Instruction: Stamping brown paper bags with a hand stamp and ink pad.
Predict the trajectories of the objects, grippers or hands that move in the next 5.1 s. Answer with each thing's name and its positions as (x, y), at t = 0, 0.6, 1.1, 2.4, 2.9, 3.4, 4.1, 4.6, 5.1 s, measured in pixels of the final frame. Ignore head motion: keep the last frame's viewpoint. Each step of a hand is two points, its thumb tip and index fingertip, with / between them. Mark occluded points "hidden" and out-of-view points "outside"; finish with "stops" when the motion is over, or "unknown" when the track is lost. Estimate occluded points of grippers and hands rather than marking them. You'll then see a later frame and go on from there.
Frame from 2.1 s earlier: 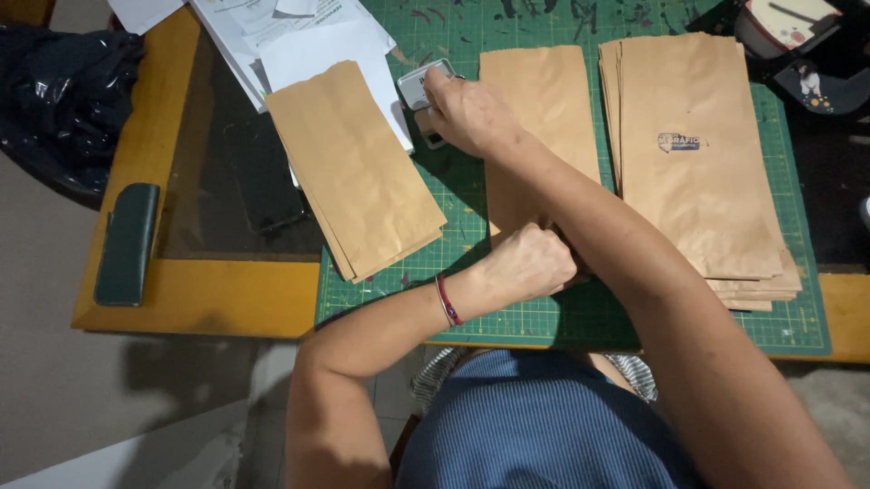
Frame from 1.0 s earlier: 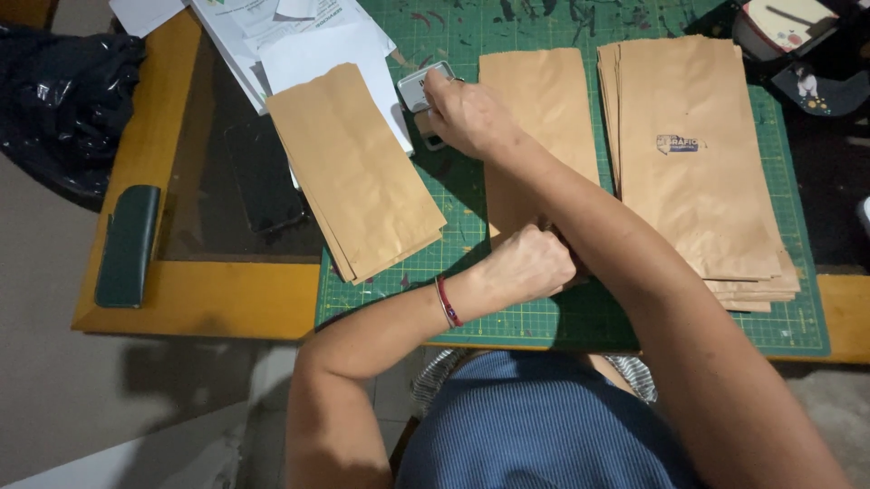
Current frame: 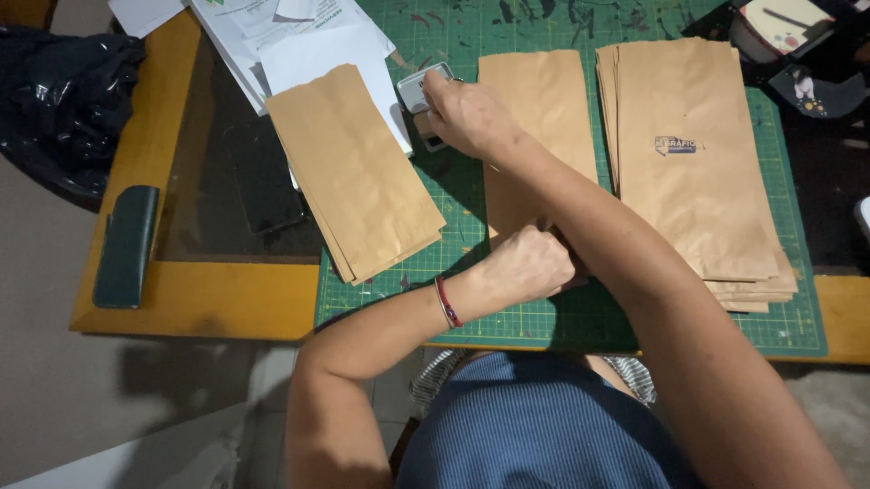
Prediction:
wooden hand stamp: (428, 122) (428, 123) (428, 123) (429, 124) (431, 122) (429, 123) (535, 123) (527, 147) (524, 148)
left hand: (571, 262)/(541, 274) (581, 264)/(542, 273) (571, 262)/(541, 273) (580, 271)/(542, 271) (570, 273)/(544, 274) (573, 276)/(548, 272) (587, 276)/(577, 244) (585, 277)/(580, 241) (576, 266)/(582, 235)
right hand: (436, 109)/(440, 97) (435, 110)/(439, 97) (433, 112)/(439, 97) (437, 109)/(437, 100) (430, 113)/(440, 97) (430, 114)/(439, 98) (545, 114)/(554, 102) (540, 132)/(546, 126) (534, 135)/(545, 127)

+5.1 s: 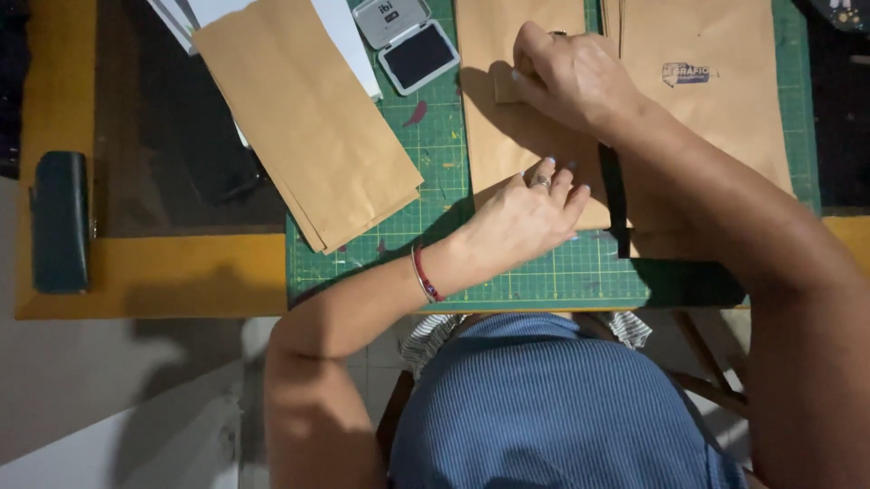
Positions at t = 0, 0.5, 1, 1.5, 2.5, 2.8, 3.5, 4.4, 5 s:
wooden hand stamp: (508, 84) (508, 88) (622, 130) (783, 191) outside (863, 218) outside (639, 216) (733, 232)
brown paper bag: (527, 111) (527, 111) (527, 111) (523, 94) (672, 82) (699, 93) (709, 35) (599, 59) (543, 107)
left hand: (568, 221)/(575, 186) (531, 201)/(546, 195) (543, 206)/(543, 197) (531, 200)/(566, 175) (711, 172)/(711, 173) (723, 178)/(699, 211) (639, 76)/(686, 43) (580, 156)/(600, 137) (542, 241)/(547, 193)

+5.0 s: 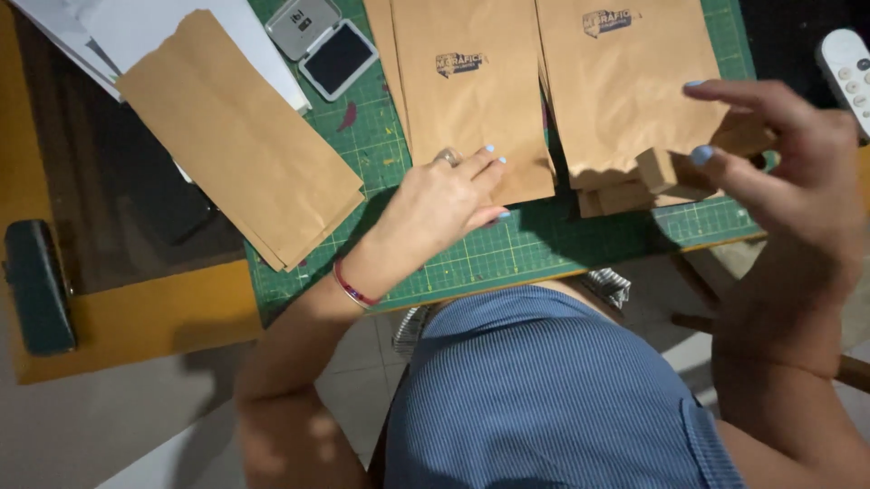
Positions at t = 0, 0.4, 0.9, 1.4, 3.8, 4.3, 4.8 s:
wooden hand stamp: (682, 166) (712, 163) (712, 166) (715, 164) hidden (664, 92) (345, 48)
brown paper bag: (470, 73) (469, 96) (470, 107) (471, 104) (682, 77) (586, 53) (586, 53)
left hand: (502, 211)/(497, 162) (493, 215)/(493, 161) (485, 210)/(491, 171) (463, 179)/(524, 153) (670, 121)/(702, 103) (537, 212)/(542, 130) (526, 201)/(518, 140)
right hand: (698, 149)/(695, 89) (717, 144)/(718, 84) (719, 148)/(721, 87) (718, 147)/(726, 88) unknown

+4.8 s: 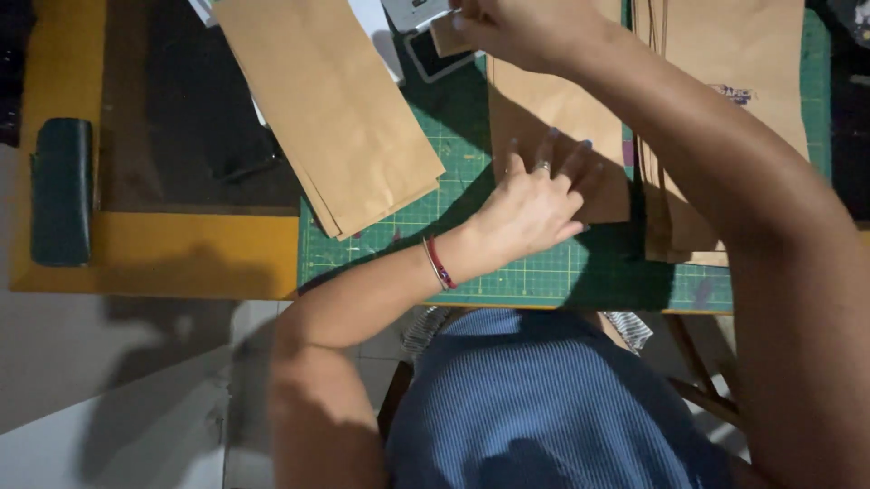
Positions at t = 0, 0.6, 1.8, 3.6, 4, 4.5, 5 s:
wooden hand stamp: (453, 34) (427, 42) (424, 36) hidden (540, 59) (531, 68) (530, 65)
left hand: (582, 228)/(593, 168) (575, 221)/(578, 163) (573, 216)/(534, 192) (587, 218)/(579, 173) (566, 193)/(579, 171) stops
right hand: (458, 20)/(468, 23) (427, 20)/(448, 25) (431, 19)/outside unknown

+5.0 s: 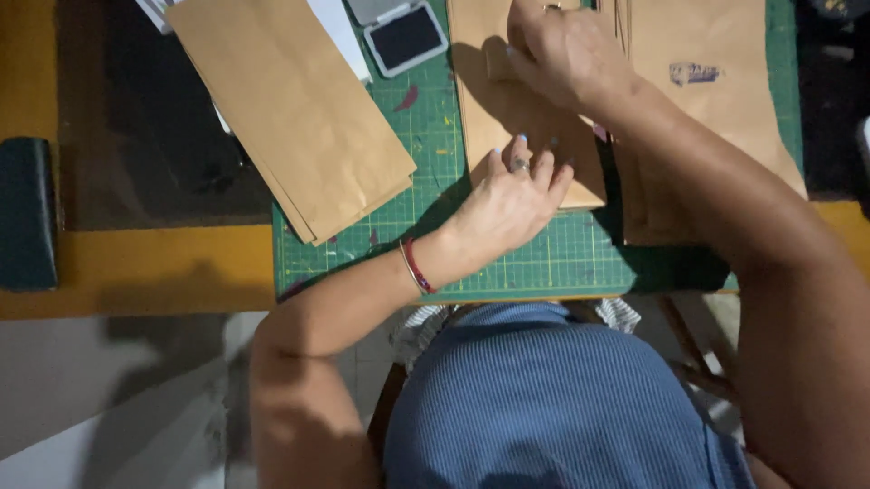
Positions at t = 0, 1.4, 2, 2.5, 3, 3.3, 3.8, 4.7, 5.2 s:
wooden hand stamp: (502, 60) (674, 42) (728, 89) (775, 129) (411, 35) (393, 37) stops
brown paper bag: (522, 98) (521, 77) (673, 59) (693, 74) (699, 67) stops
left hand: (546, 186)/(558, 165) (541, 169)/(570, 134) (661, 123)/(751, 123) (700, 249)/(713, 171) (560, 213)/(539, 192) (534, 185)/(544, 169) (524, 183)/(545, 170) (535, 187)/(549, 176) (543, 182)/(544, 185)
right hand: (508, 44)/(524, 32) (698, 30)/(725, 11) unknown

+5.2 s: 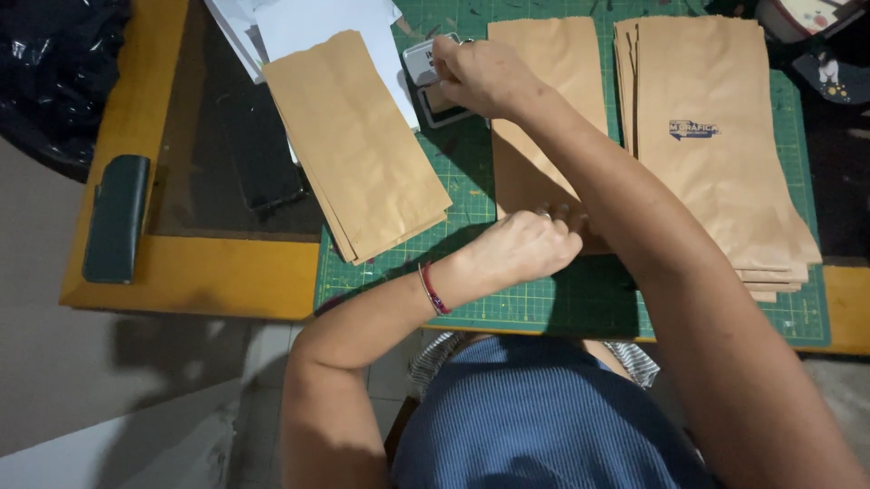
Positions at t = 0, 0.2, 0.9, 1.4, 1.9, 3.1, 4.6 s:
left hand: (562, 227)/(563, 230) (559, 227)/(554, 245) (563, 237)/(547, 236) (542, 233)/(549, 241) (548, 231)/(551, 247) stops

